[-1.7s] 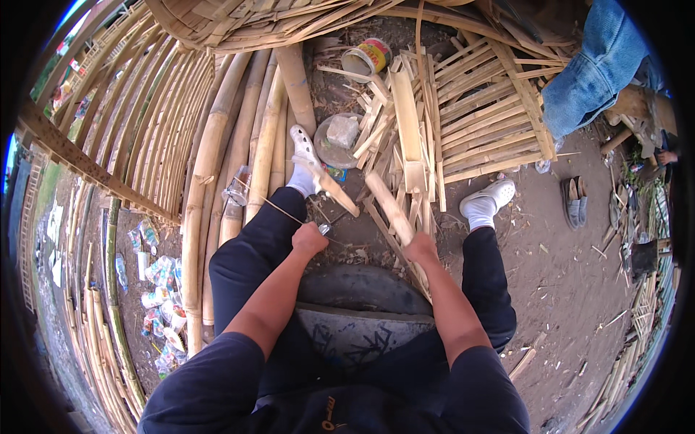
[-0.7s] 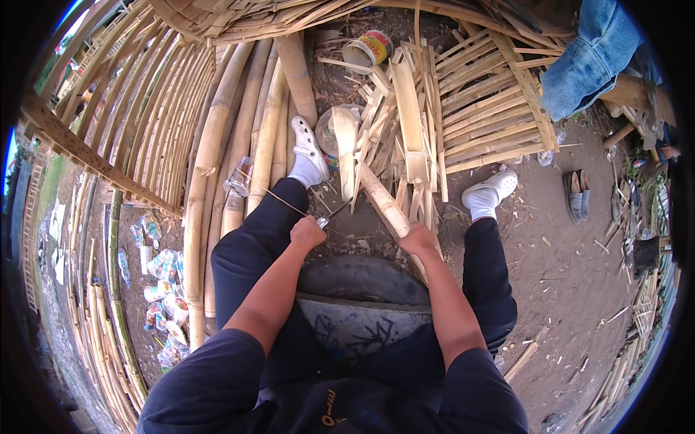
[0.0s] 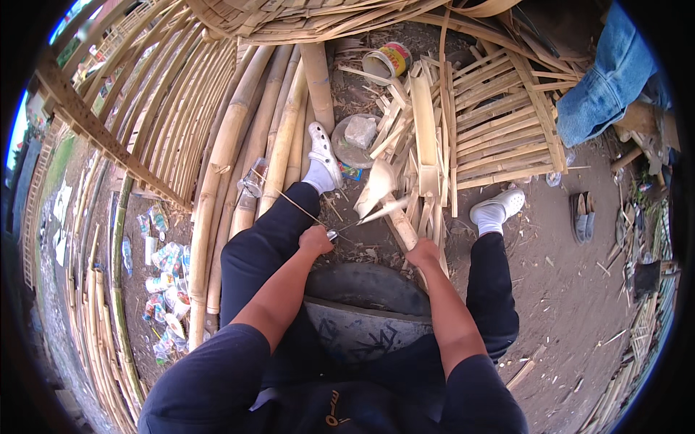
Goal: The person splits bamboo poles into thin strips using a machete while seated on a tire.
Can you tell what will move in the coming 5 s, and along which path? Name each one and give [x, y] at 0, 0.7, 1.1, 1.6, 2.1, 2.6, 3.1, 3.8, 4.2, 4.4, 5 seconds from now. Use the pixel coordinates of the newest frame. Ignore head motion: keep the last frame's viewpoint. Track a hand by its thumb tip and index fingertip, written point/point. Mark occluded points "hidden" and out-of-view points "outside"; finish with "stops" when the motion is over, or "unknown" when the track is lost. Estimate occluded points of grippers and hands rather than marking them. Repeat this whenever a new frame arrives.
machete: [347, 228] [342, 221] [345, 225] [349, 225] [350, 225] [343, 225] [349, 217] [344, 221] [337, 178] [343, 184] [335, 191]
thick bamboo baton: [401, 222] [408, 133] [391, 223] [404, 223] hidden hidden hidden [372, 272] stops
wide bamboo slat: [376, 188] [331, 151] [347, 153] [376, 162] [375, 162] [373, 168] [392, 158] [447, 170] [397, 201] [380, 225] [369, 231]
narrow bamboo strip: [383, 210] [347, 162] [386, 182] [384, 178] [385, 174] [383, 178] [402, 165] [465, 171] [418, 201] [401, 223] [394, 230]
left hand: [327, 243]/[321, 235] [331, 243]/[323, 242] [331, 244]/[324, 248] [332, 248]/[325, 246] [334, 248]/[327, 244] [328, 248]/[322, 245] [316, 242]/[311, 242] [314, 274]/[303, 274] [351, 251]/[343, 247] [363, 256]/[359, 249] [356, 262]/[357, 247]
right hand: [409, 255]/[419, 245] [425, 200]/[434, 194] [409, 255]/[418, 244] [416, 254]/[430, 244] [370, 206]/[381, 205] [366, 193]/[373, 198] [377, 183]/[378, 181] [446, 216]/[451, 214] [397, 237]/[400, 233] [383, 237]/[385, 233] [374, 240]/[377, 239]

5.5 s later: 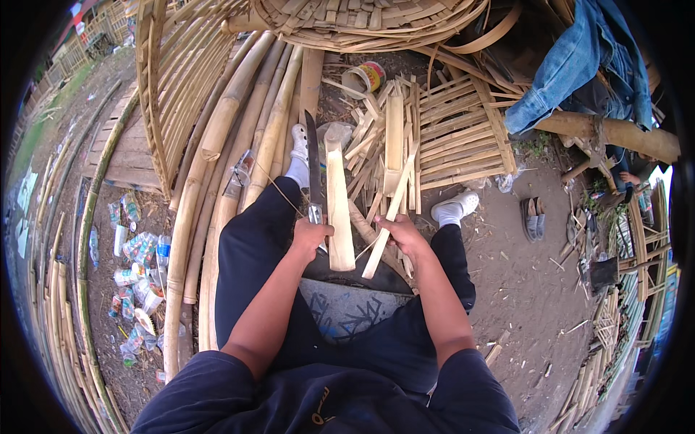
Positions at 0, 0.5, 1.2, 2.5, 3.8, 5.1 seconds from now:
machete: [314, 171] [305, 171] [300, 159] [307, 162] [300, 164] [361, 182]
wide bamboo slat: [339, 206] [326, 206] [297, 188] [296, 202] [286, 199] [310, 187]
narrow bamboo strip: [391, 214] [406, 216] [423, 215] [440, 209] [390, 240] hidden
left hand: [333, 232]/[330, 222] [329, 229]/[323, 225] [328, 223]/[317, 215] [333, 223]/[327, 223] [313, 225]/[309, 221] [336, 237]/[327, 228]
right hand: [376, 217]/[379, 225] [394, 214]/[398, 220] [412, 209]/[408, 212] [435, 201]/[431, 210] [387, 239]/[389, 247] [353, 244]/[356, 241]

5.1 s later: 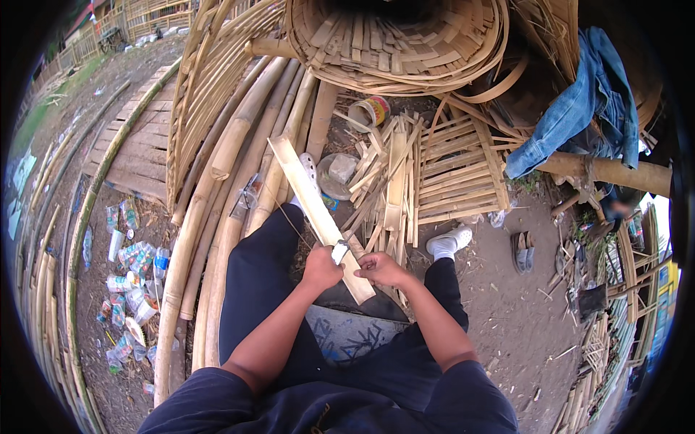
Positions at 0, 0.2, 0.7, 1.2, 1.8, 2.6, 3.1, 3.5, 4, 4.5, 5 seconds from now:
machete: [367, 215] [371, 216] [330, 176] [277, 157] [283, 162] [348, 183] [342, 183] [290, 169] [305, 171] [311, 174] [326, 197]
wide bamboo slat: [318, 217] [328, 212] [368, 207] [334, 233] [337, 235] [360, 254] [364, 237] [365, 221] [389, 219] [355, 202] [346, 203]
left hand: [340, 266]/[332, 256] [344, 268]/[336, 251] [329, 244]/[319, 229] [317, 230]/[311, 220] [328, 236]/[319, 236] [356, 258]/[343, 255] [338, 245]/[333, 242] [314, 226]/[310, 230] [319, 225]/[316, 234] [318, 226]/[312, 238] [316, 227]/[310, 239]
right hand: [356, 273]/[358, 270] [365, 268]/[369, 264] [391, 267]/[394, 266] [385, 268]/[387, 268] [374, 276]/[377, 273] [371, 248]/[376, 243] [386, 227]/[392, 221] [389, 210]/[397, 201] [424, 198]/[432, 190] [384, 199]/[393, 191] [361, 194]/[367, 199]

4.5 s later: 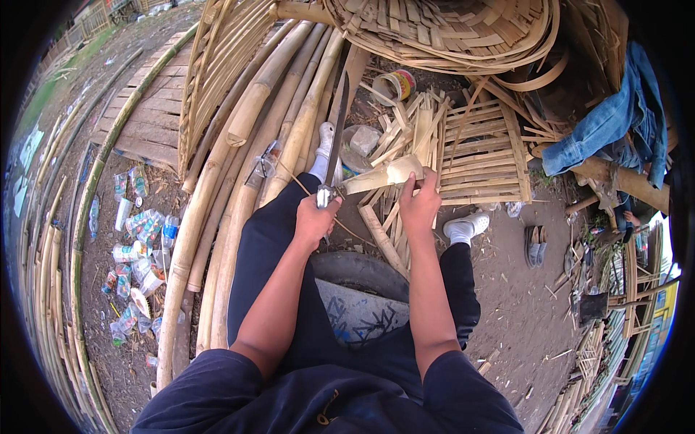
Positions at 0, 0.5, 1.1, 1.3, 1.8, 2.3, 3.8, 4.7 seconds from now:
machete: [336, 144] [351, 170] [368, 180] [370, 181] [372, 177] [379, 177] stops
left hand: [339, 200]/[332, 212] [338, 201]/[331, 213] [347, 214]/[332, 220] [348, 216]/[333, 223] [349, 216]/[334, 228] [350, 218]/[335, 228] [352, 216]/[341, 216] [353, 225]/[338, 218]
right hand: [411, 177]/[421, 169] [387, 169]/[393, 175] [384, 170]/[390, 174] [384, 170]/[389, 173] [384, 172]/[389, 176] stops

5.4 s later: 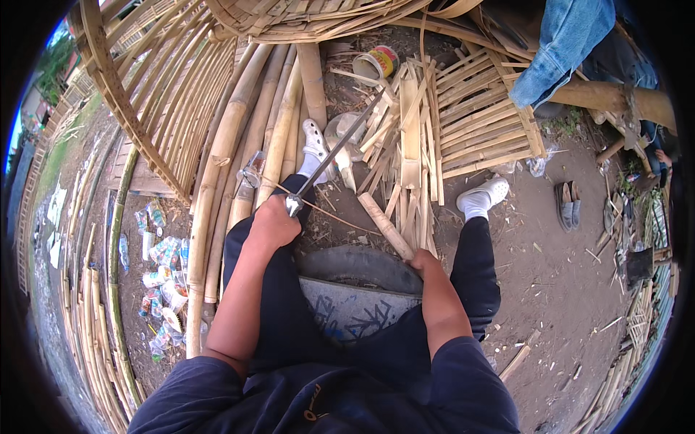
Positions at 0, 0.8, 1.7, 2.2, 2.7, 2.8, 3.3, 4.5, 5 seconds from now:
machete: [333, 154] [321, 117] [345, 130] [327, 146] [342, 141] [341, 138] [324, 150] [333, 154] [338, 163]
thick bamboo baton: [388, 228] [413, 190] [644, 109] [390, 138] [604, 56] [602, 134] [391, 152] [417, 104] [400, 151]
wide bamboo slat: [342, 161] [332, 128] [343, 157] [338, 157] [343, 158] [342, 155] [334, 159] [340, 156] [352, 156]
left hand: [291, 215]/[290, 208] [275, 171]/[272, 174] [304, 182]/[297, 178] [287, 189]/[288, 189] [293, 189]/[291, 187] [294, 185]/[292, 182] [287, 195]/[285, 194] [306, 203]/[299, 198] [305, 197]/[298, 188]
right hand: [405, 264]/[417, 258] [431, 240]/[437, 229] [496, 141]/[510, 124] [409, 208]/[424, 204] [468, 128]/[479, 117] [440, 152]/[450, 140] [401, 212]/[411, 210] [412, 183]/[420, 170] [399, 213]/[410, 210]

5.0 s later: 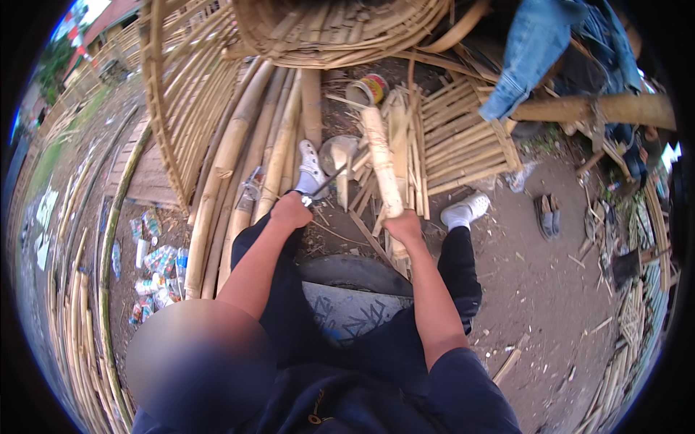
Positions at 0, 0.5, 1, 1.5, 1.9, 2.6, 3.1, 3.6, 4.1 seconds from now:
machete: [329, 180] [315, 178] [325, 172] [319, 174] [323, 187] [332, 193] [328, 187] [326, 203] [336, 197]
thick bamboo baton: [383, 168] [377, 103] [375, 184] [365, 68] [384, 188] [377, 172] [371, 130] [366, 189] [429, 99]
wide bamboo slat: [341, 174] [333, 178] [338, 176] [332, 176] [339, 178] [342, 175] [326, 174] [333, 174] [341, 171]
left hand: [299, 210]/[292, 203] [290, 208]/[282, 212] [291, 203]/[284, 206] [291, 209]/[287, 212] [290, 206]/[286, 205] [316, 225]/[308, 218] [309, 227]/[303, 222] [312, 231]/[306, 227] [321, 229]/[313, 225]
right hand: [384, 223]/[394, 221] [384, 191]/[396, 178] [375, 233]/[384, 230] [394, 170]/[408, 157] [385, 233]/[394, 229] [390, 218]/[399, 211] [390, 194]/[397, 187] [380, 233]/[389, 230] [401, 174]/[407, 166]

